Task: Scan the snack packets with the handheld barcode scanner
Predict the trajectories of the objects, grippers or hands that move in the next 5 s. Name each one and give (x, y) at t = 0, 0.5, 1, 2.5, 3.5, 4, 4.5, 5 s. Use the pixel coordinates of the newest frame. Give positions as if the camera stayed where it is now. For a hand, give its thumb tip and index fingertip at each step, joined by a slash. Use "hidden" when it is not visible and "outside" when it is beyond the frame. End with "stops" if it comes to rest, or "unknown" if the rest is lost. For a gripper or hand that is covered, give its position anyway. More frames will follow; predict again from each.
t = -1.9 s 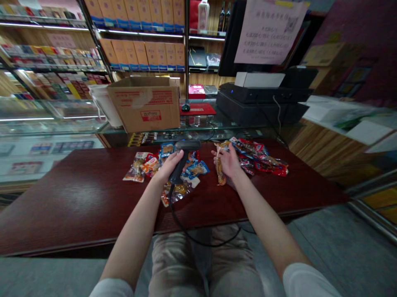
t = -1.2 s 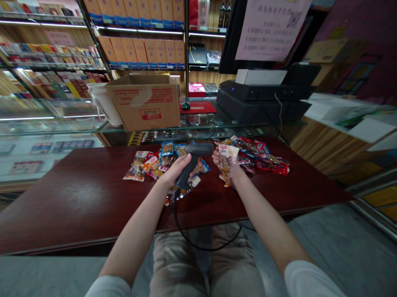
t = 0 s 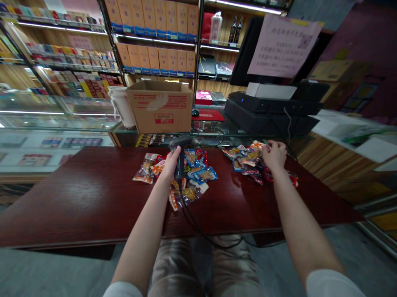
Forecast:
black handheld barcode scanner: (179, 156) (179, 156) (177, 155) (203, 162) (174, 157) (175, 157) (177, 157) (194, 159)
clear and orange snack packet: (254, 151) (259, 157) stops
blue-edged snack packet: (206, 174) (206, 174) (206, 174) (220, 162) (237, 156) (241, 156) stops
blue-edged snack packet: (191, 157) (191, 157) (191, 157) (191, 157) (191, 157) (191, 157) (208, 159) (217, 157)
left hand: (182, 144)/(187, 153) (182, 144)/(187, 153) (180, 143)/(186, 151) (207, 160)/(206, 168) (179, 145)/(181, 154) (178, 144)/(181, 154) (180, 144)/(182, 154) (198, 152)/(199, 163)
right hand: (262, 146)/(264, 143) (246, 155)/(244, 150) (237, 171)/(234, 168) (220, 161)/(220, 159) (241, 157)/(241, 153) (193, 158)/(198, 158) (207, 160)/(214, 157) (215, 160)/(222, 157)

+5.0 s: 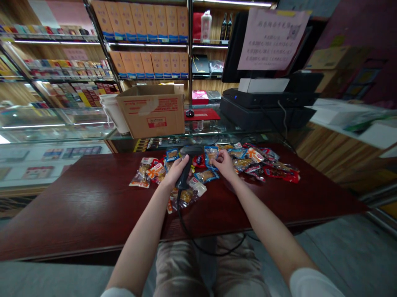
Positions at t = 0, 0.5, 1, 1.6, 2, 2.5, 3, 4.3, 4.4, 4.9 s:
black handheld barcode scanner: (187, 160) (192, 161) (172, 159) (169, 158) (170, 159) (176, 159) (181, 159) (198, 166) stops
blue-edged snack packet: (211, 157) (212, 157) (243, 142) (242, 151) stops
red snack packet: (200, 162) (200, 162) (200, 162) (200, 162) (200, 156) (217, 152) (223, 158) (220, 162) stops
left hand: (191, 154)/(194, 164) (194, 157)/(198, 167) (174, 147)/(179, 156) (172, 145)/(177, 156) (172, 146)/(178, 156) (179, 147)/(183, 157) (185, 149)/(188, 159) (201, 160)/(202, 171) stops
right hand: (210, 159)/(217, 156) (209, 161)/(216, 156) (245, 143)/(245, 137) (206, 158)/(209, 158) (201, 165)/(206, 157) (223, 153)/(223, 149) (222, 153)/(215, 155) (213, 163)/(218, 151) (213, 163)/(218, 150) (213, 163)/(220, 148)

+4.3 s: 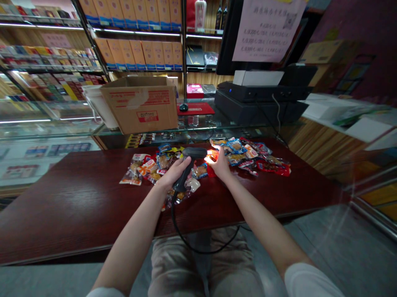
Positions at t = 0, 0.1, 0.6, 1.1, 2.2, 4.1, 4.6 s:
black handheld barcode scanner: (190, 162) (189, 161) (190, 160) (169, 156) (180, 157) (161, 153) (186, 157)
red snack packet: (212, 158) (212, 159) (212, 157) (236, 150) stops
blue-edged snack packet: (200, 171) (200, 171) (200, 171) (200, 171) (215, 152) (245, 147) (245, 147)
yellow snack packet: (180, 155) (180, 155) (180, 155) (180, 155) (180, 155) hidden (211, 150)
left hand: (193, 156)/(195, 167) (192, 155)/(195, 166) (192, 155)/(194, 166) (174, 144)/(177, 154) (182, 151)/(188, 161) (159, 139)/(171, 151) (186, 149)/(195, 159)
right hand: (206, 158)/(212, 146) (206, 158)/(212, 145) (207, 158)/(213, 143) (236, 140)/(235, 136) (220, 149)/(226, 152) unknown

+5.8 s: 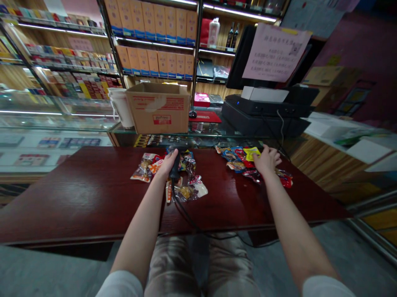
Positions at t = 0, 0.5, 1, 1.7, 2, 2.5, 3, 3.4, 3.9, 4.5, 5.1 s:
black handheld barcode scanner: (176, 158) (177, 156) (176, 154) (187, 158) (191, 158) (193, 159) (188, 157) (172, 158) (183, 155) (178, 158) (197, 157)
clear packet of dark snack: (190, 169) (193, 172) (211, 156) (226, 154) (222, 155) (217, 158) (219, 156) (254, 140) (266, 156) stops
clear snack packet with white and orange ends: (187, 191) (187, 191) (187, 191) (187, 191) (187, 191) (187, 191) (187, 191) (187, 191) (187, 191) (208, 178) (239, 146)
left hand: (179, 147)/(182, 157) (176, 143)/(183, 154) (174, 143)/(180, 152) (186, 149)/(195, 159) (189, 150)/(198, 161) (195, 154)/(201, 162) (189, 149)/(195, 159) (178, 149)/(178, 158) (184, 144)/(187, 153) (181, 146)/(186, 156) (198, 152)/(202, 162)
right hand: (254, 153)/(260, 148) (190, 169)/(195, 169) (208, 160)/(216, 156) (225, 152)/(217, 153) (225, 149)/(213, 154) (215, 158)/(212, 157) (217, 157)/(213, 154) (250, 147)/(256, 142) (224, 162)/(224, 157) (197, 175)/(203, 175) (230, 150)/(234, 144)

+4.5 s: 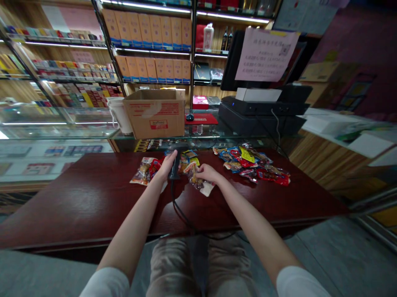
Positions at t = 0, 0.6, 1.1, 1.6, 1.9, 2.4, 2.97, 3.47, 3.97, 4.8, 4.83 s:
black handheld barcode scanner: (174, 160) (192, 159) (189, 160) (188, 161) (193, 160) (195, 162) (193, 161) (172, 160) (172, 161) (168, 154) (168, 154)
clear snack packet with white and orange ends: (198, 178) (226, 149) (216, 156) (223, 153) (225, 148) (222, 148) (224, 147) (243, 151) (246, 149) stops
left hand: (177, 149)/(183, 159) (193, 154)/(198, 163) (189, 153)/(193, 162) (188, 153)/(193, 162) (193, 155)/(199, 165) (199, 159)/(200, 167) (194, 155)/(200, 165) (176, 152)/(177, 159) (175, 154)/(177, 161) (167, 145)/(173, 153) (167, 145)/(173, 154)
right hand: (194, 177)/(200, 176) (225, 150)/(229, 144) (210, 166)/(209, 166) (237, 147)/(228, 147) (239, 147)/(231, 144) (230, 149)/(226, 144) (230, 149)/(228, 144) (242, 153)/(238, 152) (248, 159)/(252, 159) unknown

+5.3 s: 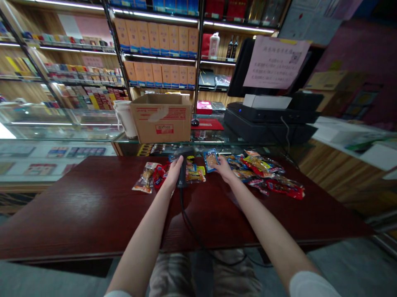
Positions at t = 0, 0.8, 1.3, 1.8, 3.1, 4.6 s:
black handheld barcode scanner: (182, 164) (205, 175) (205, 176) hidden (186, 163) (199, 167)
blue-edged snack packet: (212, 161) (227, 162) (225, 163) (264, 150) (286, 202) (286, 202)
clear and orange snack packet: (195, 175) (195, 175) (195, 175) (195, 175) (214, 161) (219, 165)
left hand: (184, 153)/(189, 163) (207, 168)/(210, 178) (209, 169)/(209, 178) unknown
right hand: (209, 164)/(213, 159) (228, 159)/(224, 155) (225, 162)/(223, 157) (265, 152)/(270, 145) (221, 168)/(227, 168) (215, 171)/(217, 163)

